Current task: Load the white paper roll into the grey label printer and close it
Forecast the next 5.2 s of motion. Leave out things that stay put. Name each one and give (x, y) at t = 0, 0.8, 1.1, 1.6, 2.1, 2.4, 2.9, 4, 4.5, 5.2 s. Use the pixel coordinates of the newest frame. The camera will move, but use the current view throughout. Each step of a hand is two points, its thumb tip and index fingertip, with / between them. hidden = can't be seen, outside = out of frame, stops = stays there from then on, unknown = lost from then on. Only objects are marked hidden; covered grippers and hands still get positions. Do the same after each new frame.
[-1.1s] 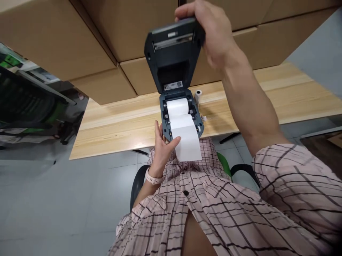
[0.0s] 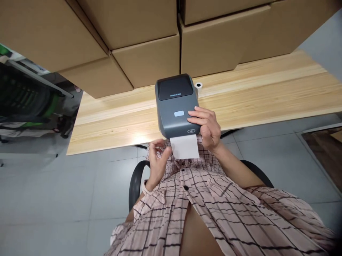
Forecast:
grey label printer with hinged lid: (177, 107) (176, 106) (176, 106) (178, 105) (173, 85) (173, 82) stops
large white paper roll: (176, 101) (176, 101) (176, 101) (176, 101) (176, 101) (176, 101) (175, 101) (229, 87) (220, 86) (220, 86)
small white paper roll: (198, 87) (198, 87) (198, 87) (198, 87) (198, 87) (198, 87) (198, 87) (198, 87) (198, 87) (192, 90)
left hand: (169, 142)/(164, 136) (147, 132)/(152, 137) (165, 130)/(157, 112) (162, 133)/(155, 114) (141, 89)/(136, 72) (165, 108)/(158, 94) (162, 110)/(160, 96) (163, 112)/(162, 94) stops
right hand: (203, 127)/(185, 120) (180, 117)/(179, 118) (188, 123)/(182, 110) (204, 123)/(200, 100) (197, 31)/outside outside (173, 104)/(171, 94) (223, 99)/(223, 81) (213, 79)/(208, 73) (192, 97)/(191, 93)

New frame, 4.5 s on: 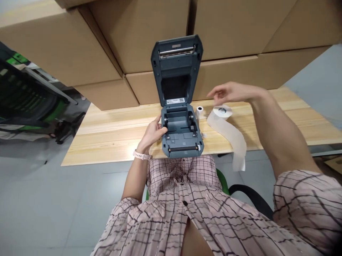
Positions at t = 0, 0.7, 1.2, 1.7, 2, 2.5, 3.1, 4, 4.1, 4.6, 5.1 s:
small white paper roll: (199, 112) (195, 116) (181, 127) (177, 127) (177, 127) (180, 129) stops
left hand: (167, 131)/(165, 113) (167, 131)/(167, 114) (170, 127)/(165, 115) (171, 127)/(168, 115) (171, 126)/(168, 114) (171, 126)/(167, 114) (173, 126)/(168, 114) (173, 126)/(168, 114) (173, 126)/(168, 114) (173, 126)/(164, 113) (182, 154)/(157, 132)
right hand: (213, 106)/(209, 100) (195, 123)/(194, 118) (180, 127)/(180, 128) (184, 142)/(176, 136) (184, 145)/(175, 138) (185, 151)/(176, 145) (186, 154)/(176, 148) (187, 155)/(178, 150) (187, 156)/(178, 150) (188, 158)/(178, 153) (213, 86)/(200, 84)

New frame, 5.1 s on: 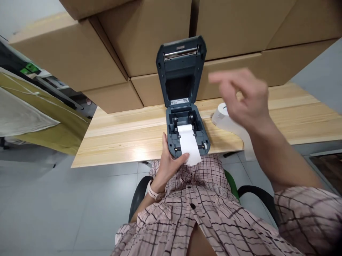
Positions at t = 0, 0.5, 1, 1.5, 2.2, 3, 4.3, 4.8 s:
grey label printer with hinged lid: (182, 106) (184, 109) (186, 128) (186, 128) (187, 128) (185, 113) (182, 106) (182, 106)
small white paper roll: (185, 129) (185, 129) (185, 129) (185, 129) (185, 129) (185, 129) (216, 104) (203, 112)
left hand: (189, 153)/(163, 132) (188, 153)/(158, 132) (179, 141)/(166, 123) (177, 159)/(180, 165) (190, 162)/(192, 176) (164, 116)/(159, 101) (172, 128)/(170, 112) (172, 127)/(169, 112)
right hand: (219, 84)/(205, 83) (214, 58)/(194, 65) (205, 141)/(194, 135) (206, 141)/(194, 136) (191, 141)/(185, 138) (214, 71)/(204, 46) (216, 114)/(199, 106) (205, 117)/(199, 116)

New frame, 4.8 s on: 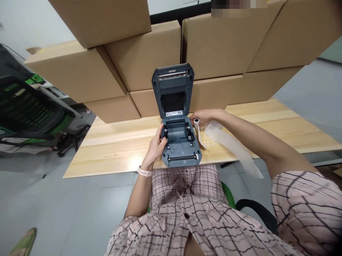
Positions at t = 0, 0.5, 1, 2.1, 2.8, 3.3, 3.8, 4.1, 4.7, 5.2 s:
large white paper roll: (215, 126) (216, 125) (199, 124) (176, 135) stops
left hand: (167, 138)/(164, 122) (168, 137)/(164, 122) (167, 138)/(164, 123) (166, 137)/(162, 122) (166, 138)/(163, 124) (166, 137)/(165, 125) (167, 136)/(166, 125) (169, 137)/(165, 126) (176, 151)/(163, 133) (177, 161)/(157, 141)
right hand: (198, 128)/(193, 127) (224, 134)/(214, 119) (199, 139)/(191, 126) (180, 145)/(176, 133) (174, 142)/(170, 130) (178, 173)/(174, 152) (176, 174)/(174, 155) (176, 174)/(175, 155) (206, 117)/(205, 100) (208, 71)/(184, 79)

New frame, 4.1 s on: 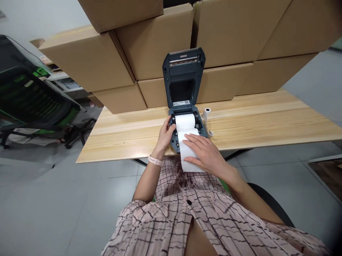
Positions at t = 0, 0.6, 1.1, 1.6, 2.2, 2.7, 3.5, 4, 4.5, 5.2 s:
grey label printer with hinged lid: (184, 107) (184, 107) (186, 109) (187, 124) (187, 125) (188, 124) (188, 124) (188, 124) (188, 125) (186, 108)
left hand: (177, 125)/(172, 115) (184, 137)/(171, 121) (185, 146)/(165, 129) (176, 133)/(164, 123) (189, 159)/(188, 164) (197, 162)/(196, 165) (174, 146)/(167, 131) (174, 146)/(167, 131) (175, 148)/(168, 132) (171, 119)/(167, 111)
right hand: (183, 159)/(182, 142) (217, 100)/(215, 85) (220, 54)/(194, 64) (207, 135)/(193, 128) (206, 137)/(193, 131) (198, 136)/(188, 131) (211, 141)/(207, 124) (210, 149)/(212, 128) (209, 144)/(207, 129) (207, 81)/(205, 64)

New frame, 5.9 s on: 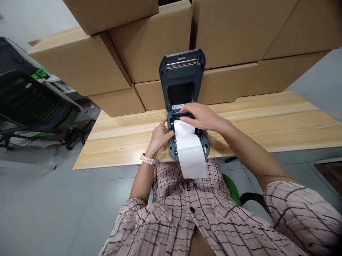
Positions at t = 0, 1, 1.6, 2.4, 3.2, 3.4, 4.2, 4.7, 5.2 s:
large white paper roll: (184, 127) (242, 124) (222, 120) stops
small white paper roll: (208, 116) (208, 116) (208, 116) (198, 122) (184, 133) stops
left hand: (172, 132)/(169, 120) (171, 133)/(170, 119) (172, 133)/(169, 119) (173, 133)/(169, 118) (174, 131)/(169, 119) (174, 131)/(169, 121) (179, 129)/(172, 118) stops
right hand: (183, 117)/(180, 114) (240, 133)/(232, 114) (224, 105)/(219, 100) (205, 124)/(191, 123) (183, 135)/(179, 136) (183, 135)/(178, 135) (185, 134)/(178, 133) (187, 141)/(179, 136) (187, 152)/(180, 144)

